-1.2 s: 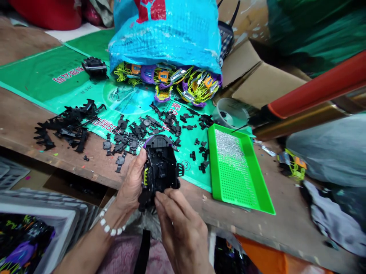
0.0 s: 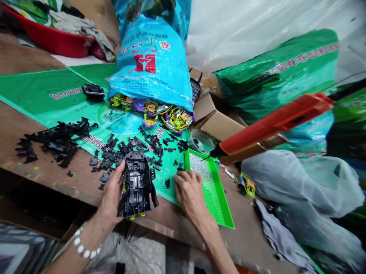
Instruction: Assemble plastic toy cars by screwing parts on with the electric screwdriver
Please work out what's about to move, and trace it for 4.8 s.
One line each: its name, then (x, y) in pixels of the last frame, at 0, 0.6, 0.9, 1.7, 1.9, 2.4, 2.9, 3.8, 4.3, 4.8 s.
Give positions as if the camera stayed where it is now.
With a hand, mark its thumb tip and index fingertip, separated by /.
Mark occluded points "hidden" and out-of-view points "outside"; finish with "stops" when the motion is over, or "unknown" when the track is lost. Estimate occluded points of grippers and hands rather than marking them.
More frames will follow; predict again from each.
small black plastic part: hidden hidden hidden hidden hidden hidden (159, 147) (168, 198) (151, 215) (146, 218)
right hand: (176, 180)/(172, 181) (165, 166)/(162, 166) (170, 162)/(169, 164) (167, 158)/(164, 158) (158, 151)/(159, 148) (155, 152)/(158, 150) (154, 148)/(157, 149) (171, 193)/(167, 198) (155, 220)/(151, 217) (153, 217)/(151, 221)

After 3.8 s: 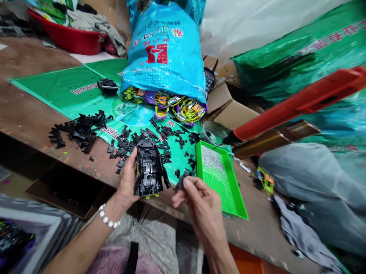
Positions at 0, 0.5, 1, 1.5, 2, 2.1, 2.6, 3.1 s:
black toy car chassis with purple body: (149, 169) (148, 167) (157, 169) (158, 168) stops
small black plastic part: (180, 183) (165, 198) (159, 200) (175, 204) (161, 197) stops
left hand: (139, 149)/(153, 148) (136, 149)/(150, 149) (145, 150)/(159, 150) (145, 149)/(160, 149) (147, 151)/(161, 151) (147, 151)/(161, 150) (155, 176)/(146, 154) (160, 188)/(150, 155)
right hand: (184, 178)/(180, 184) (169, 202)/(164, 200) (167, 199)/(164, 203) (176, 205)/(174, 205) (173, 206)/(162, 199) (174, 211)/(163, 200) (175, 215)/(163, 202) (174, 212)/(163, 198)

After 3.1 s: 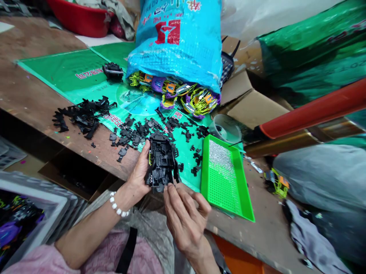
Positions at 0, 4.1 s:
black toy car chassis with purple body: (162, 161) (195, 177)
red electric screwdriver: (313, 110) outside
small black plastic part: (160, 187) (197, 202)
left hand: (161, 180)/(153, 145) (187, 161)/(199, 163)

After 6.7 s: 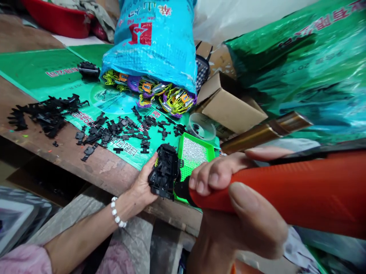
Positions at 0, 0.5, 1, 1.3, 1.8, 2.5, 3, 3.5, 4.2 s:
black toy car chassis with purple body: (165, 172) (165, 171) (158, 168) (154, 165) (151, 165) (148, 162) (147, 163) (146, 164) (146, 161)
red electric screwdriver: (283, 189) (348, 185) (237, 82) stops
small black plastic part: (164, 193) (163, 194) (153, 194) (147, 194) (144, 192) (143, 185) (143, 187) (142, 189) (138, 184)
left hand: (158, 155)/(169, 154) (159, 156)/(169, 155) (149, 150)/(165, 152) (148, 152)/(160, 152) (147, 150)/(159, 149) (143, 145)/(155, 148) (141, 146)/(152, 144) (141, 146)/(154, 147) (137, 147)/(150, 145)
right hand: (232, 185)/(267, 157) (296, 162)/(324, 149) (216, 159)/(270, 148) (155, 169)/(153, 164) (155, 168)/(153, 175) (167, 168)/(173, 157) (155, 172)/(155, 169) (154, 184)/(147, 174) (142, 190)/(140, 187)

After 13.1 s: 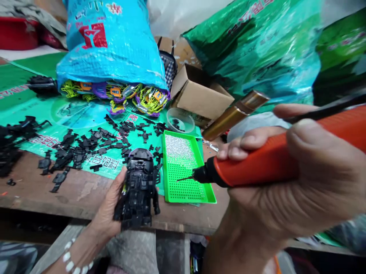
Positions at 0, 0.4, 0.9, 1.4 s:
black toy car chassis with purple body: (139, 189) (130, 195) (133, 198) (137, 197)
red electric screwdriver: (283, 156) (275, 121) hidden (304, 115)
left hand: (129, 171)/(143, 170) (125, 170)/(151, 176) (130, 171)/(139, 165) (134, 170)/(152, 171)
right hand: (287, 128)/(281, 117) (219, 122)/(226, 112) (206, 129)/(213, 117) (217, 132)/(217, 120)

